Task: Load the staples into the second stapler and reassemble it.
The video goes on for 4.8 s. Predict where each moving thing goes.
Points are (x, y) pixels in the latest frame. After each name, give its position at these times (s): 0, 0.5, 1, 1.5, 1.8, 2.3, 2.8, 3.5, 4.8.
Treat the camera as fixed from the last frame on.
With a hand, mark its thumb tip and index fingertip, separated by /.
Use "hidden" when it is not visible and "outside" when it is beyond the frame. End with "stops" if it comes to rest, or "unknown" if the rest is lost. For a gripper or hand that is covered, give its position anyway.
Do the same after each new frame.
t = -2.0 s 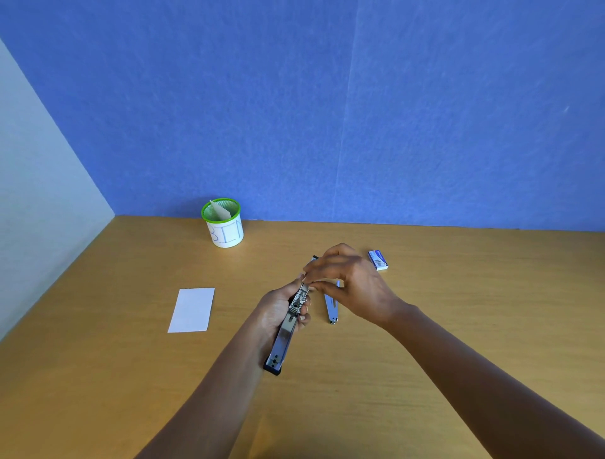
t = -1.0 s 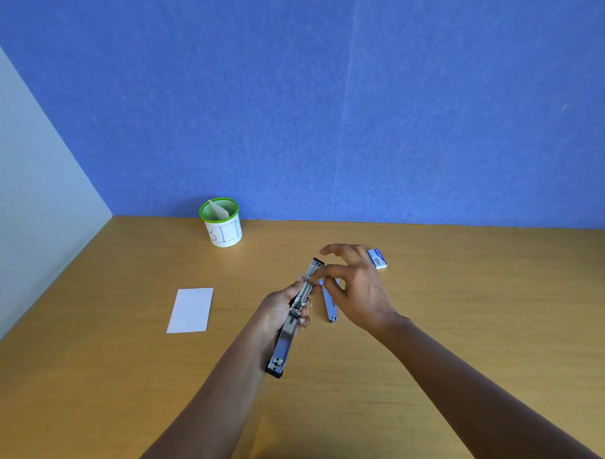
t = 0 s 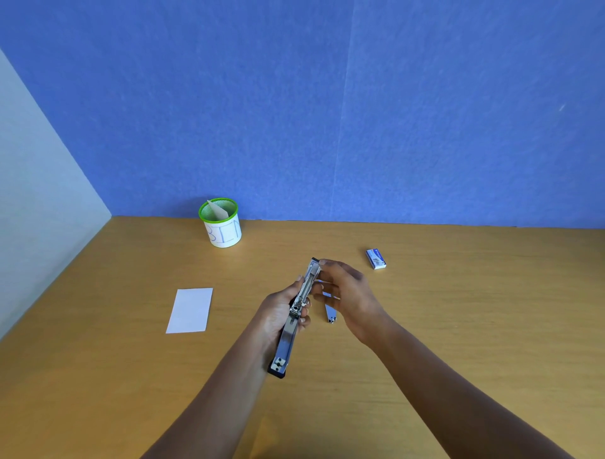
silver stapler with black tips: (294, 316) (293, 314) (295, 315) (296, 317) (291, 314) (275, 313) (279, 302) (297, 277) (298, 285)
left hand: (306, 277)/(318, 292) (298, 272)/(319, 285) (301, 272)/(319, 284) (301, 275)/(314, 287) (293, 273)/(308, 285) (264, 271)/(281, 275) (273, 269)/(292, 273) (305, 277)/(316, 271) (285, 269)/(309, 271)
right hand: (317, 265)/(309, 265) (290, 304)/(289, 281) (292, 293)/(293, 287) (296, 287)/(297, 290) (306, 283)/(301, 276) (282, 328)/(275, 309) (286, 320)/(279, 302) (289, 287)/(297, 282) (293, 286)/(294, 275)

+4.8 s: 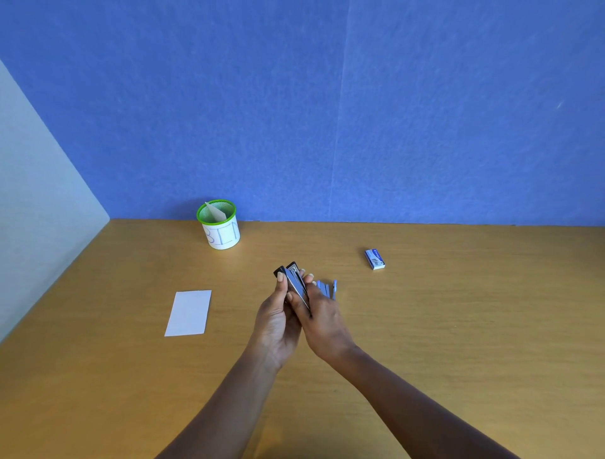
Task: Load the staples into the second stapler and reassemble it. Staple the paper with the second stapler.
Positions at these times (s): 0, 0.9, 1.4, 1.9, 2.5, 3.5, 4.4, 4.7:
silver stapler with black tips: (296, 287) (299, 288) (289, 298) (283, 305) (284, 310) (316, 302) (336, 310) (315, 326)
small white sheet of paper: (188, 313) (188, 313) (188, 313) (188, 309) (190, 307) (246, 305) (275, 288) (269, 277)
left hand: (283, 271)/(307, 273) (295, 278)/(315, 285) (246, 297)/(247, 301) (192, 317)/(160, 320) (196, 321)/(170, 322) (231, 304)/(233, 291) (268, 296)/(266, 291) (262, 286)/(260, 282)
right hand: (291, 288)/(293, 277) (293, 290)/(294, 300) (282, 296)/(283, 301) (276, 303)/(278, 308) (278, 307)/(280, 312) (289, 299)/(295, 305) (317, 287)/(315, 294) (312, 295)/(294, 312)

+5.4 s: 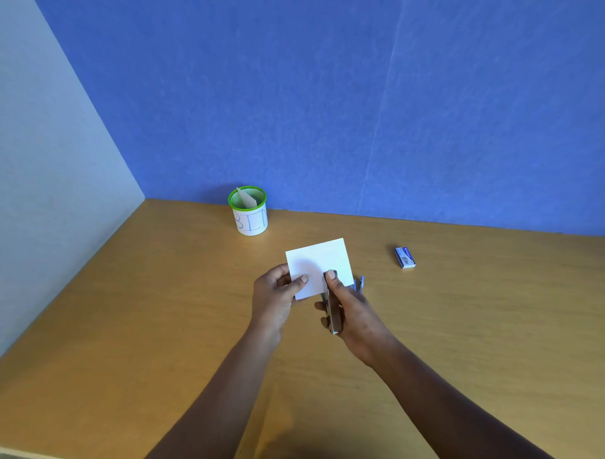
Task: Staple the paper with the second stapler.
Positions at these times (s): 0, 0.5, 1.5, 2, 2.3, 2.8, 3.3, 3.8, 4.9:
small white sheet of paper: (320, 268) (327, 268) (327, 271) (326, 270) (327, 271) (326, 268) (324, 269) (324, 267) (302, 274)
left hand: (307, 277)/(308, 267) (312, 279)/(317, 268) (337, 275)/(336, 273) (339, 279)/(334, 270) (338, 278)/(333, 271) (337, 275)/(330, 269) (335, 274)/(328, 270) (334, 272)/(329, 268) (295, 272)/(294, 272)
right hand: (324, 273)/(311, 282) (322, 272)/(319, 278) (325, 274)/(328, 294) (323, 277)/(320, 276) (323, 276)/(324, 280) (322, 274)/(323, 275) (320, 275)/(320, 276) (322, 275)/(315, 273) (336, 271)/(323, 282)

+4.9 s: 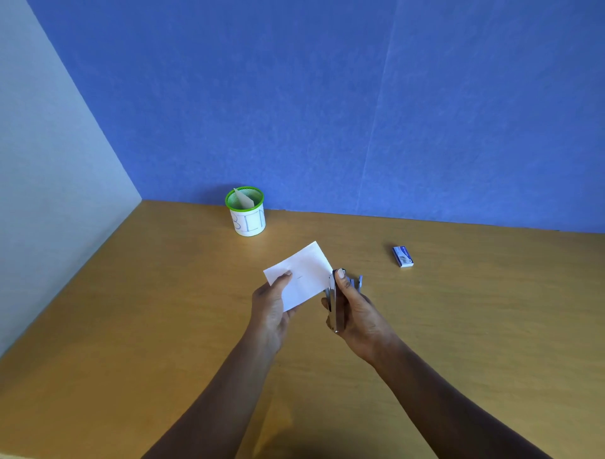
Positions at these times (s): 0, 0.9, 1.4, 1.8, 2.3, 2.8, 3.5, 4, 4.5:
silver stapler with black tips: (337, 302) (311, 295) (305, 289) (309, 289) (310, 292) stops
small white sheet of paper: (300, 275) (259, 287) (251, 289) (251, 289) (249, 281) (244, 239) (257, 177) (249, 192) (244, 198)
left hand: (293, 273)/(292, 272) (260, 294)/(254, 288) (251, 294)/(245, 286) (253, 293)/(245, 285) (251, 287)/(244, 279) (236, 248)/(235, 246) (247, 220)/(234, 197) (252, 225)/(234, 197) (251, 225)/(234, 197)
right hand: (333, 271)/(321, 283) (309, 295)/(305, 296) (306, 293)/(314, 285) (307, 295)/(320, 285) (268, 268)/(274, 264) (264, 233)/(260, 225) (277, 169)/(264, 168) (265, 187)/(257, 191) (254, 196)/(254, 201)

